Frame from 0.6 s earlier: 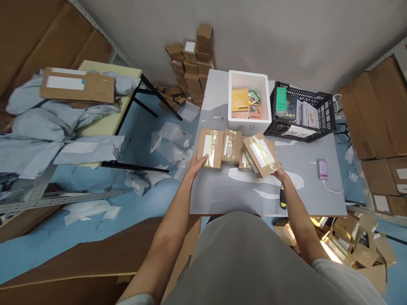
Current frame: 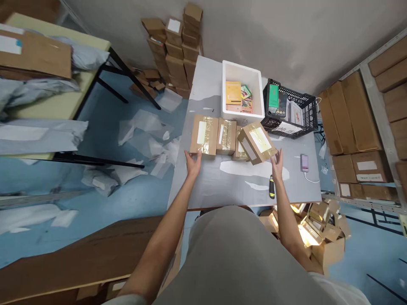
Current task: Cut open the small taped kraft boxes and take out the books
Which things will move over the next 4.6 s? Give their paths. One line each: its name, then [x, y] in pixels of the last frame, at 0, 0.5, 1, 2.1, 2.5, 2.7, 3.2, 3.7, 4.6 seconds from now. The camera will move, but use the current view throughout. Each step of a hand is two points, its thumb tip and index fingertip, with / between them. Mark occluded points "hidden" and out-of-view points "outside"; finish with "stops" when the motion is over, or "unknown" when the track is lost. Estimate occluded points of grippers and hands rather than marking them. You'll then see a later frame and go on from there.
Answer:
small taped kraft box: [257, 143] [251, 164] [236, 194] [237, 189] [237, 190] [236, 190] [238, 188] [235, 189] [236, 190]
left hand: [201, 150]/[186, 149] [225, 187]/[223, 180] [216, 189]/[220, 185] [220, 197]/[218, 193] [217, 190]/[218, 191] [217, 200]/[214, 191] [226, 199]/[222, 193] [218, 194]/[218, 195] [219, 193]/[216, 192]
right hand: [272, 156]/[279, 148] [254, 185]/[273, 170] [249, 196]/[255, 183] [256, 195]/[253, 191] [257, 186]/[253, 189] [254, 195]/[253, 191] [254, 194]/[251, 190] [253, 188]/[250, 192] [252, 188]/[251, 189]

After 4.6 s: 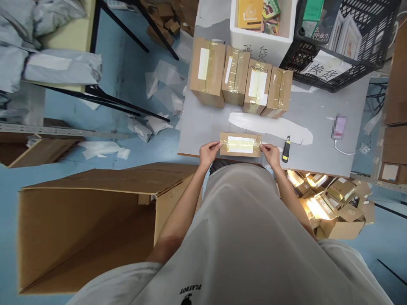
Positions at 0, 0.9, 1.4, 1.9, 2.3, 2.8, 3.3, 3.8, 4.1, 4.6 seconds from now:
small taped kraft box: [240, 144] [240, 139] [239, 142] [239, 138] [237, 143] [249, 142] [245, 139] [239, 138] [251, 141] [244, 141]
left hand: [222, 143]/[220, 143] [227, 148]/[224, 144] [218, 145]/[220, 145] [221, 150]/[220, 146] [218, 142]/[217, 142] [225, 137]/[225, 146] [230, 138]/[231, 140] [222, 134]/[223, 138] [229, 139]/[228, 143] [224, 141]/[223, 140]
right hand: [259, 143]/[258, 146] [255, 150]/[255, 147] [258, 147]/[255, 148] [256, 149]/[256, 149] [255, 141]/[255, 146] [273, 139]/[272, 142] [257, 141]/[257, 144] [252, 140]/[252, 144] [272, 141]/[272, 142] [260, 143]/[261, 144]

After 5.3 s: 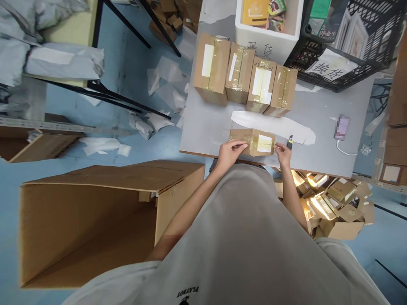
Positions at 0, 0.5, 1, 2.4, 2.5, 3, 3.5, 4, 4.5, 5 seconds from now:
small taped kraft box: [252, 142] [253, 142] [246, 140] [241, 134] [241, 136] [242, 146] [238, 150] [238, 150] [238, 150] [243, 148]
large taped kraft box with white label: [212, 68] [212, 68] [212, 68] [212, 68] [212, 68] [212, 68] [209, 68] [226, 73] [236, 80] [236, 80]
taped kraft box with narrow label: [240, 73] [240, 73] [240, 73] [240, 73] [240, 73] [240, 73] [240, 73] [251, 74] [262, 78] [262, 78]
taped kraft box with label and handwriting: [261, 84] [261, 84] [261, 84] [261, 84] [261, 84] [261, 84] [261, 84] [274, 83] [283, 83] [283, 83]
plain taped kraft box: [283, 90] [283, 90] [283, 90] [283, 90] [283, 90] [283, 90] [281, 90] [295, 89] [305, 85] [305, 85]
black and yellow utility knife: [290, 142] [290, 142] [290, 142] [290, 142] [290, 142] [290, 142] [290, 142] [290, 142] [290, 142] [282, 146]
left hand: [244, 144]/[243, 142] [243, 141]/[235, 136] [234, 139]/[231, 137] [225, 144]/[221, 136] [225, 148]/[222, 141] [225, 146]/[223, 144] [202, 71]/[196, 73] [222, 81]/[216, 80] [222, 100]/[215, 96] [225, 135]/[220, 129]
right hand: [274, 142]/[274, 145] [264, 144]/[266, 142] [260, 143]/[259, 144] [259, 143]/[260, 142] [258, 149]/[260, 148] [261, 147]/[261, 151] [280, 101]/[284, 103] [290, 100]/[294, 101] [288, 128]/[298, 129] [281, 144]/[282, 144]

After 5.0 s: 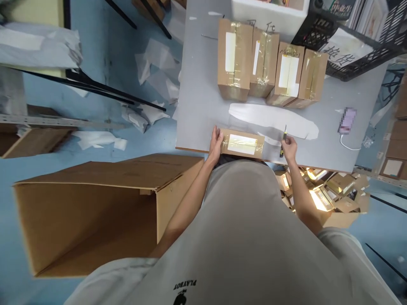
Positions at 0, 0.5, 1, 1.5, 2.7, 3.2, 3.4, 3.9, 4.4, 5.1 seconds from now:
small taped kraft box: [242, 144] [251, 136] [252, 137] [254, 136] [245, 138] [234, 142] [234, 141] [239, 139] stops
black and yellow utility knife: [283, 143] [278, 122] [237, 139] [235, 138] [279, 133] [273, 140] [267, 140] [252, 135] [219, 151] [215, 149]
left hand: [222, 131]/[217, 123] [239, 142]/[231, 123] [234, 144]/[234, 128] [235, 141]/[235, 128] [234, 137]/[229, 128] [218, 137]/[212, 131] [216, 135]/[212, 129] [218, 130]/[221, 126] [223, 132]/[221, 130] [222, 132]/[222, 130]
right hand: [282, 140]/[283, 139] [277, 124]/[275, 121] [243, 141]/[242, 136] [245, 141]/[241, 134] [282, 138]/[275, 135] [259, 140]/[263, 144] [254, 139]/[258, 144] [250, 137]/[256, 137] [226, 155]/[227, 146] [222, 154]/[222, 146]

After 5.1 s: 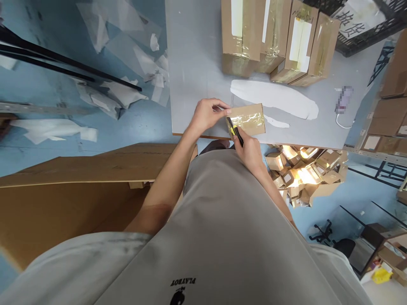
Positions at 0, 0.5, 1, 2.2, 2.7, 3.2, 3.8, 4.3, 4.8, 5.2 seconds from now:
small taped kraft box: [246, 120] [246, 121] [245, 121] [246, 121] [245, 118] [245, 119] [230, 122] [239, 116] stops
black and yellow utility knife: [234, 130] [233, 132] [230, 131] [268, 128] [265, 127] [264, 133] [262, 128] [272, 123] [252, 116] [231, 121]
left hand: [231, 112]/[230, 110] [231, 112]/[230, 110] [229, 113]/[229, 111] [243, 120]/[240, 106] [258, 127]/[260, 120] [256, 127]/[260, 122] [230, 130]/[232, 123] [221, 124]/[216, 113] [221, 123]/[219, 110] [221, 125]/[220, 110]
right hand: [236, 136]/[232, 129] [235, 139]/[233, 128] [234, 138]/[232, 130] [268, 131]/[266, 126] [265, 132]/[263, 123] [265, 142]/[265, 135] [257, 123]/[256, 128] [265, 122]/[264, 121] [250, 118]/[249, 113] [233, 125]/[228, 116]

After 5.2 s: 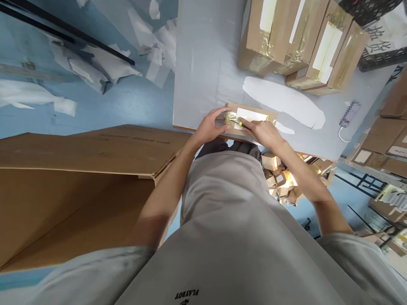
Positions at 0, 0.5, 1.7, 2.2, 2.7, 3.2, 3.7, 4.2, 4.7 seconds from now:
small taped kraft box: [251, 121] [250, 120] [257, 127] [243, 124] [261, 123] [264, 123] [264, 122] [263, 125] [262, 127]
black and yellow utility knife: [242, 124] [239, 121] [284, 133] [276, 134] [292, 124] [292, 126] [253, 131] [248, 135] [248, 138]
left hand: [231, 127]/[231, 110] [232, 126]/[232, 110] [241, 128]/[235, 114] [217, 122]/[210, 107] [238, 119]/[241, 108] [257, 113]/[253, 108] [255, 113]/[251, 107] [255, 114]/[250, 109] [250, 114]/[249, 110]
right hand: [243, 129]/[239, 118] [245, 125]/[237, 117] [293, 140]/[285, 135] [268, 126]/[268, 133] [281, 120]/[282, 126] [277, 130]/[282, 120] [252, 136]/[254, 122] [251, 142]/[251, 132] [252, 148]/[250, 133]

